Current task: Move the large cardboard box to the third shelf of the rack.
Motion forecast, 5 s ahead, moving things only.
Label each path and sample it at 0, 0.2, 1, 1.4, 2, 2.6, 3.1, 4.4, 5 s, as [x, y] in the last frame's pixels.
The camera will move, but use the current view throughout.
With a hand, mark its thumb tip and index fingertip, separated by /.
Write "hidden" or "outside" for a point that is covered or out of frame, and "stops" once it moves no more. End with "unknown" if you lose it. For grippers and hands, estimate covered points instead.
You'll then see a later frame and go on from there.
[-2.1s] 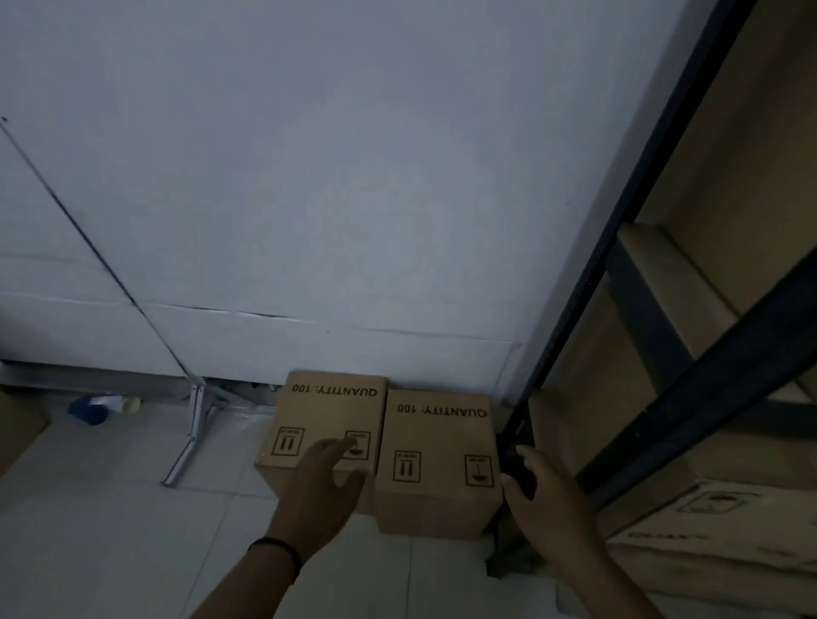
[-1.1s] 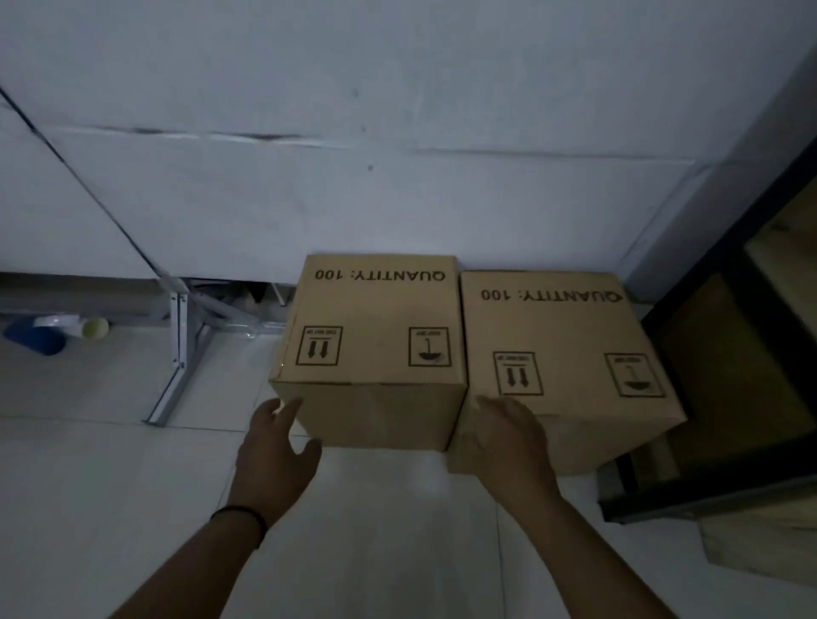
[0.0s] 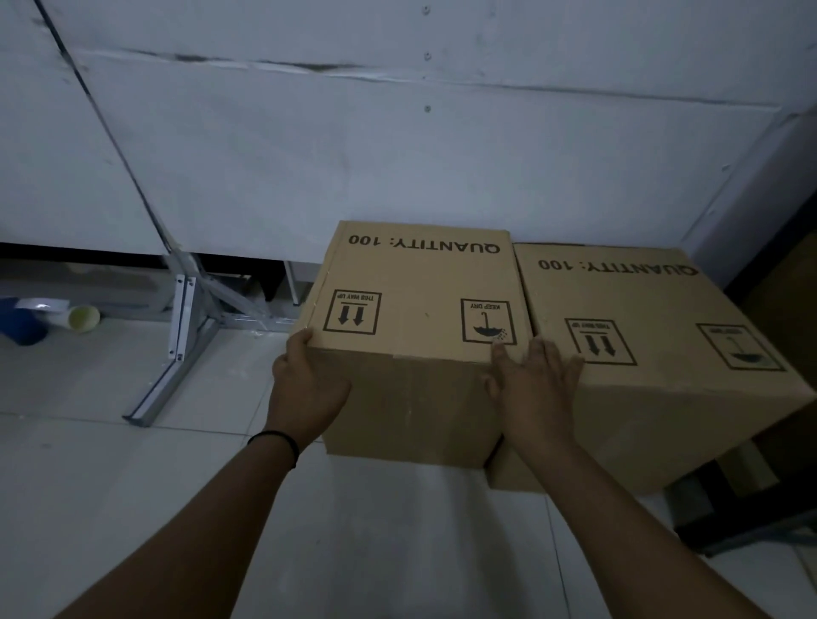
large brown cardboard box: [414, 340] [407, 349] [384, 415] [387, 436] [381, 463] [365, 445] [347, 331] hidden hidden
left hand: [344, 380]/[310, 327] [342, 387]/[293, 339] [301, 415]/[256, 417] [309, 406]/[266, 389] [294, 438]/[263, 449] [223, 412]/[254, 416] [132, 278]/[185, 284] unknown
right hand: [489, 371]/[498, 337] [478, 388]/[495, 341] [464, 396]/[523, 364] [467, 409]/[497, 398] [466, 430]/[475, 433] [478, 393]/[455, 404] [502, 253]/[473, 265] unknown

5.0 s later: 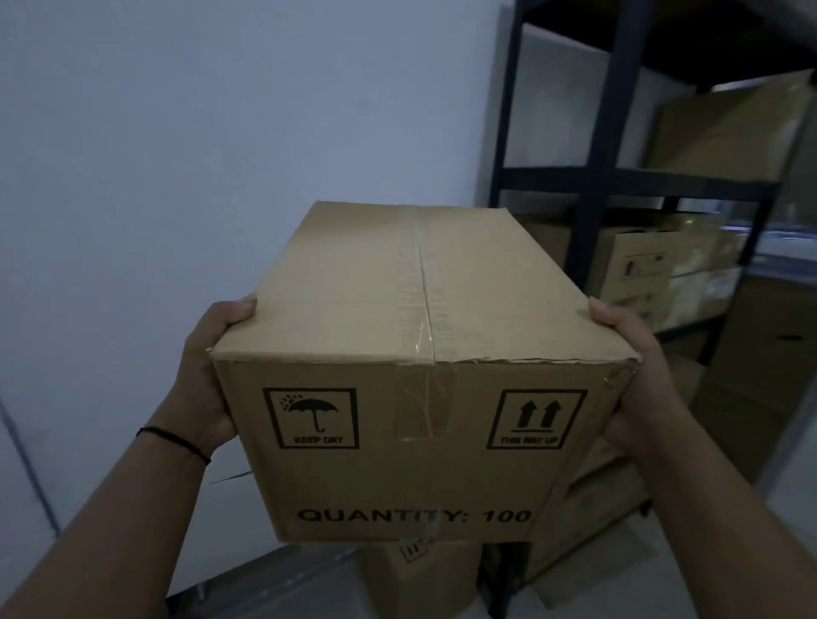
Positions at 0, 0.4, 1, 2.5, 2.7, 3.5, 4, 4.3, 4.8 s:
large brown cardboard box: [421, 368] [702, 427] outside hidden outside outside outside outside outside
left hand: [257, 295]/[305, 298] [500, 297]/[559, 314] outside unknown
right hand: [590, 303]/[546, 307] outside unknown

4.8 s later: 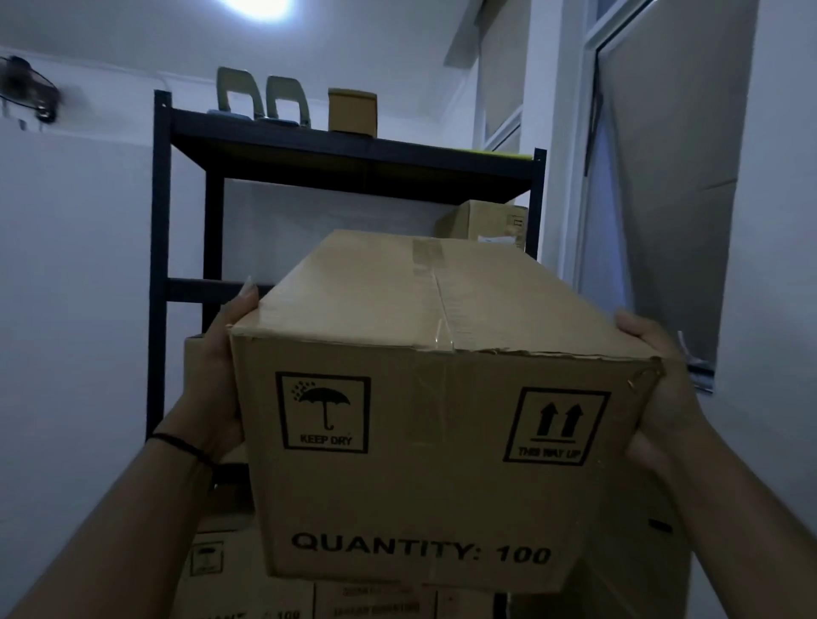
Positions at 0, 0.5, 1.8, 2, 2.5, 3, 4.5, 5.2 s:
large brown cardboard box: [431, 406] [381, 336] [396, 292] [399, 296] [399, 289] [397, 281] [391, 212] [397, 222]
left hand: [256, 282]/[313, 305] [216, 226]/[272, 248] [268, 218]/[308, 226] [274, 214]/[317, 228] [323, 231]/[305, 220] [323, 233]/[302, 218] [319, 273]/[299, 267] [337, 272]/[321, 267]
right hand: [614, 311]/[574, 327] [539, 259]/[506, 271] [517, 237]/[489, 237] [516, 239]/[489, 242] [536, 215]/[498, 225] [472, 283]/[489, 280] [460, 285]/[464, 283] [459, 284]/[457, 285]

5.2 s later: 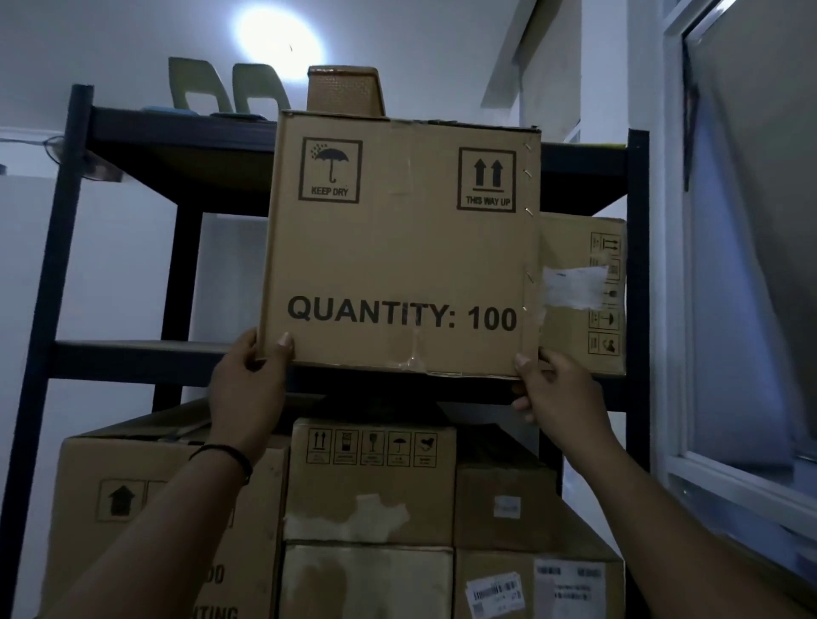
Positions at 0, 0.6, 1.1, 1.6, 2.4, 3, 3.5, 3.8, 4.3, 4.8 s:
large brown cardboard box: [402, 245] [410, 260] [411, 261] [412, 260] [413, 259] [360, 317] [360, 317] [360, 317] hidden hidden
left hand: [284, 332]/[268, 323] [300, 339]/[307, 337] [307, 340]/[313, 336] [307, 344]/[306, 332] [314, 346]/[315, 344] [299, 409]/[274, 374] outside outside outside outside
right hand: [517, 352]/[513, 353] [506, 353]/[510, 377] [508, 353]/[510, 378] [510, 353]/[513, 379] [511, 353]/[509, 369] [474, 408]/[474, 430] outside/[266, 604] outside outside outside

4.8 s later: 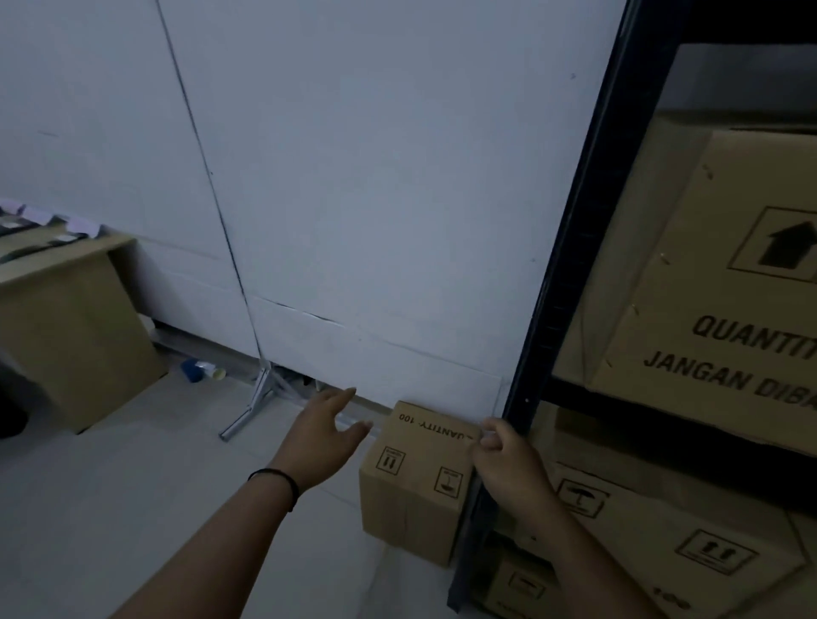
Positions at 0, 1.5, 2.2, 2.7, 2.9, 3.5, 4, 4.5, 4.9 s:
large brown cardboard box: [419, 480] [419, 480] [416, 481] [386, 514] [380, 522] [387, 523] [388, 515] [393, 505] [387, 522]
left hand: [372, 417]/[355, 381] [365, 475]/[366, 448] [368, 488]/[368, 463] [350, 485]/[345, 462] [351, 474]/[343, 452] [351, 488]/[343, 485] [352, 487]/[343, 473] [352, 493]/[341, 491] [350, 501]/[342, 496]
right hand: [471, 441]/[476, 421] [433, 508]/[443, 492] [435, 512]/[460, 503] [415, 513]/[438, 507] [412, 503]/[436, 494] [407, 533]/[425, 542] [412, 520]/[429, 520] [409, 526]/[432, 535] [407, 532]/[428, 538]

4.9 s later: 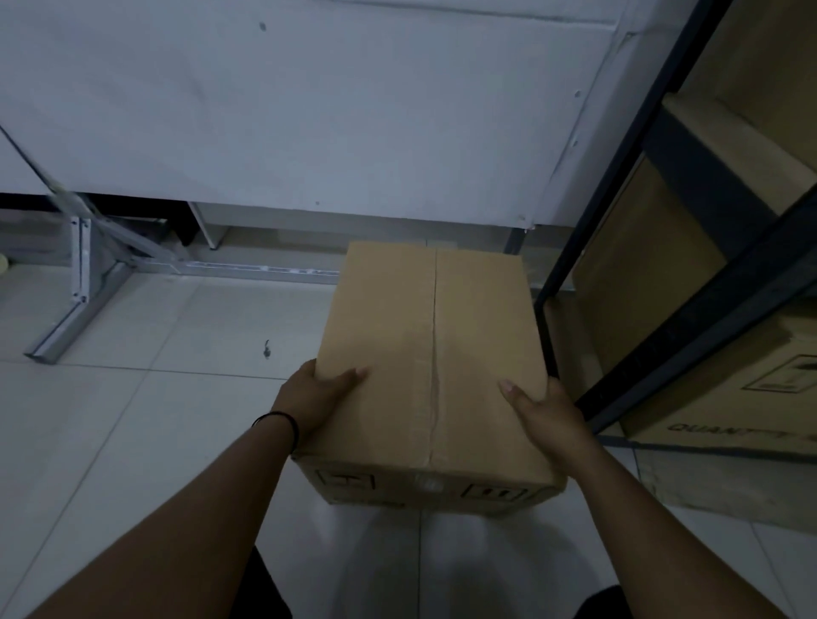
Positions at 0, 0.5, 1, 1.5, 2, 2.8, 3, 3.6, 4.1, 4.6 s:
large brown cardboard box: [431, 380] [432, 386] [424, 276] [413, 82] outside hidden hidden hidden hidden hidden
left hand: [365, 362]/[337, 364] [338, 342]/[349, 347] [213, 160]/[272, 174] outside unknown
right hand: [503, 376]/[527, 376] [523, 362]/[524, 365] [625, 181]/[586, 201] outside outside unknown

